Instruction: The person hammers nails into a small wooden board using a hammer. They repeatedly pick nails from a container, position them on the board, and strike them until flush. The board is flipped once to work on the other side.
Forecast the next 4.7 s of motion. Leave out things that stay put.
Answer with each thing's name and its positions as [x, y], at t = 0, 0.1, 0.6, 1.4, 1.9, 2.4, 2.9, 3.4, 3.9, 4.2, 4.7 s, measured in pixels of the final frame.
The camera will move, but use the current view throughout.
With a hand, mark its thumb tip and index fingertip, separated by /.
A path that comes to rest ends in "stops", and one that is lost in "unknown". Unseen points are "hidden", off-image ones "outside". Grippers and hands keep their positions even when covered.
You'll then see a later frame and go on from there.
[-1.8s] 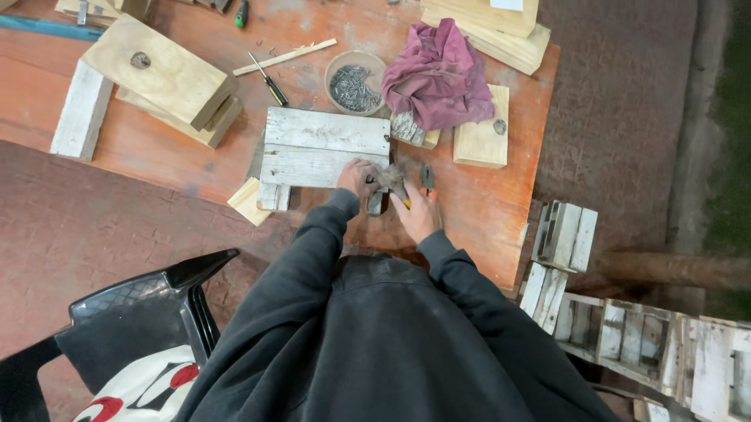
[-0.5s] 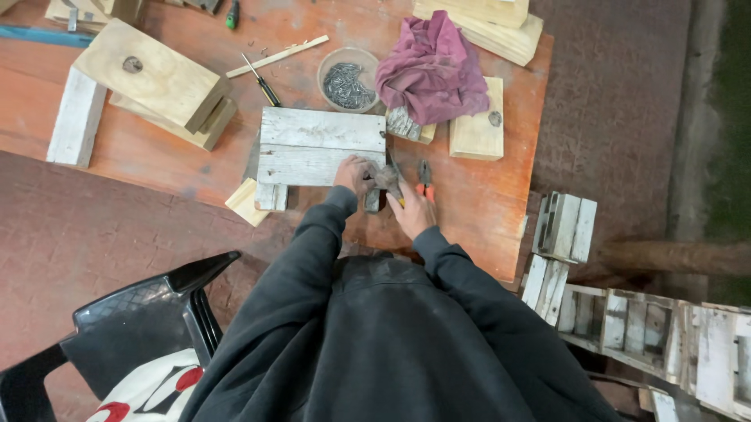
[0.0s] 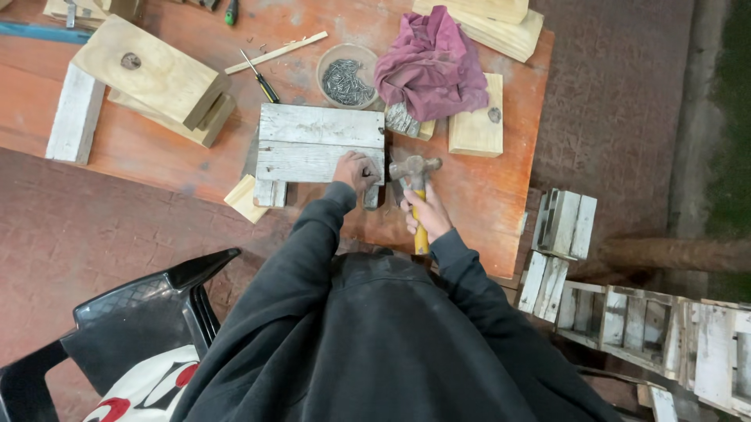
hammer with yellow handle: [418, 189] [416, 188] [407, 179] [397, 185] [399, 184] [398, 186] [407, 181] [406, 181] [405, 182] [400, 179] [395, 182]
right hand: [404, 191]/[409, 186] [405, 190]/[410, 182] [393, 184]/[410, 174] [389, 194]/[400, 179] [389, 193]/[404, 177] [391, 199]/[405, 187] [399, 187]/[412, 181] [400, 188]/[410, 184] [396, 189]/[408, 185] [391, 188]/[402, 181] [387, 193]/[398, 181]

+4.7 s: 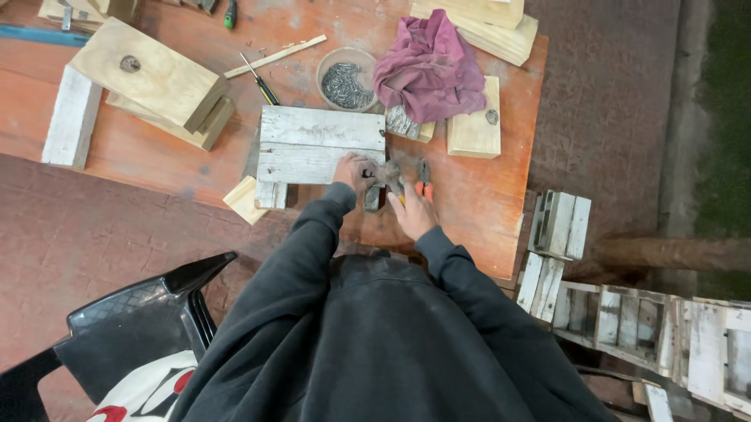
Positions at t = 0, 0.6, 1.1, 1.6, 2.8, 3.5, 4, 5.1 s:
hammer with yellow handle: [397, 186] [395, 186] [396, 184] [410, 182] [407, 185] [435, 172] [423, 180] [420, 188]
left hand: [377, 178]/[369, 174] [376, 178]/[369, 173] [377, 178]/[369, 172] [377, 182]/[370, 169] [358, 158]/[349, 135] stops
right hand: [389, 198]/[400, 185] [387, 196]/[400, 194] [387, 195]/[401, 191] [399, 191]/[412, 186] [396, 194]/[415, 186] [422, 178]/[440, 167] [413, 188]/[426, 196] [402, 179]/[428, 180]

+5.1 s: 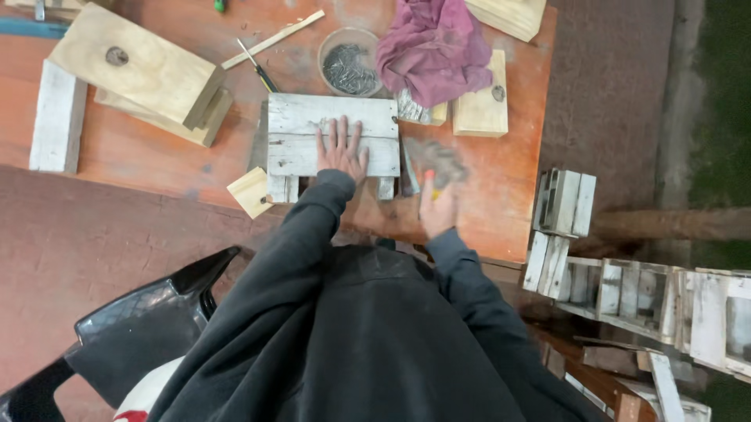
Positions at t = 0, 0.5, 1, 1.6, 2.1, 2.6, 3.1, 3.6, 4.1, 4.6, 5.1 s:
hammer with yellow handle: [438, 178] [407, 175] [438, 191] [434, 193] [433, 204] [435, 204] [432, 173] [432, 168] [433, 165] [444, 172] [443, 168]
small metal nail: hidden hidden hidden hidden hidden [399, 202] [385, 148] [382, 137] [380, 136] [372, 134] [367, 172]
left hand: [368, 148]/[360, 122] [368, 150]/[360, 124] [393, 167]/[360, 124] [393, 199]/[392, 191] [390, 215]/[390, 211] [398, 210]/[396, 210] [385, 148]/[389, 138] [391, 136]/[388, 131] [389, 138]/[384, 138] [382, 131]/[380, 131] [376, 168]/[372, 170]
right hand: [419, 170]/[445, 170] [396, 191]/[412, 168] [429, 202]/[440, 199] [425, 204]/[431, 204] [425, 214]/[428, 214] [426, 214]/[430, 215] [424, 183]/[428, 188] [421, 177]/[427, 182] [423, 176]/[429, 180] [429, 176]/[434, 183] [432, 173]/[443, 181]

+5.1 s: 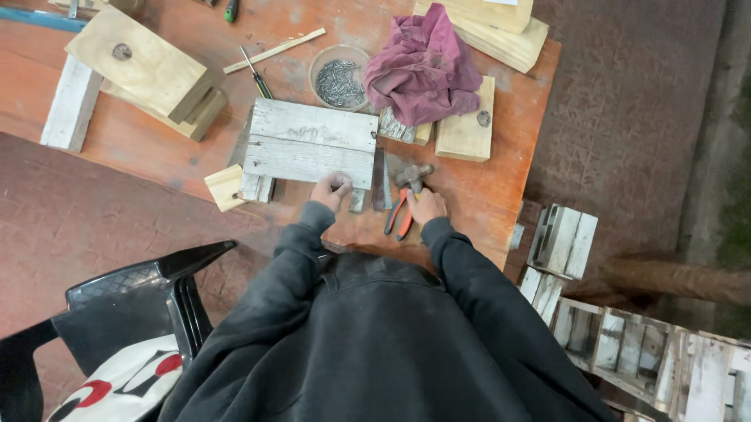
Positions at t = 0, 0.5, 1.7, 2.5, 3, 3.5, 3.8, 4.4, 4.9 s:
white wooden board assembly: [311, 147] [312, 146] [307, 131] [292, 129] [321, 132] [318, 150] [316, 148] [316, 140] [316, 140]
small metal nail: [343, 183] [345, 172] hidden hidden [321, 166] [323, 182] [334, 175] [354, 160] [354, 162]
left hand: [351, 180]/[349, 182] [350, 168]/[352, 169] [277, 157]/[282, 150] [262, 160]/[267, 147] [315, 166]/[320, 164] [330, 183]/[333, 186] [326, 189]/[321, 188] [363, 165]/[357, 165] [363, 165]/[360, 163]
right hand: [406, 191]/[420, 201] [389, 180]/[399, 177] [300, 134]/[340, 115] [262, 131]/[316, 112] [330, 131]/[378, 118] [345, 170]/[367, 176] [350, 171]/[367, 174] [381, 178]/[381, 172] [415, 196]/[430, 196]

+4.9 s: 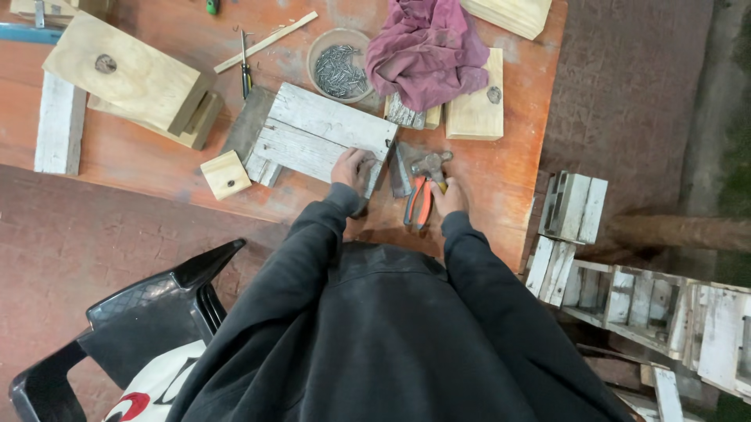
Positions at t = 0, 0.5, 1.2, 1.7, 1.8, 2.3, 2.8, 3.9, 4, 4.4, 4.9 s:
hammer with yellow handle: [439, 178] [439, 169] [396, 163] [396, 161] [404, 160] [415, 176] [436, 171] [400, 171] [399, 170] [385, 161] [305, 87]
small metal nail: [366, 158] hidden hidden hidden hidden [350, 149] hidden [269, 135] [264, 134] [266, 132] hidden
left hand: [376, 160]/[373, 158] [377, 162]/[374, 161] [374, 162]/[369, 162] [374, 162]/[369, 160] [374, 163]/[371, 161] [360, 152]/[355, 151] [277, 119]/[273, 117] [277, 131]/[274, 132] [270, 130]/[272, 133] [271, 125]/[272, 130] [248, 126]/[248, 127]
right hand: [429, 184]/[444, 181] [426, 179]/[443, 168] [396, 172]/[403, 160] [397, 170]/[403, 156] [403, 170]/[408, 155] [392, 170]/[412, 169] [421, 160]/[436, 159] [383, 171]/[399, 162] [384, 171]/[395, 167] [372, 167]/[389, 163] [295, 98]/[311, 104]

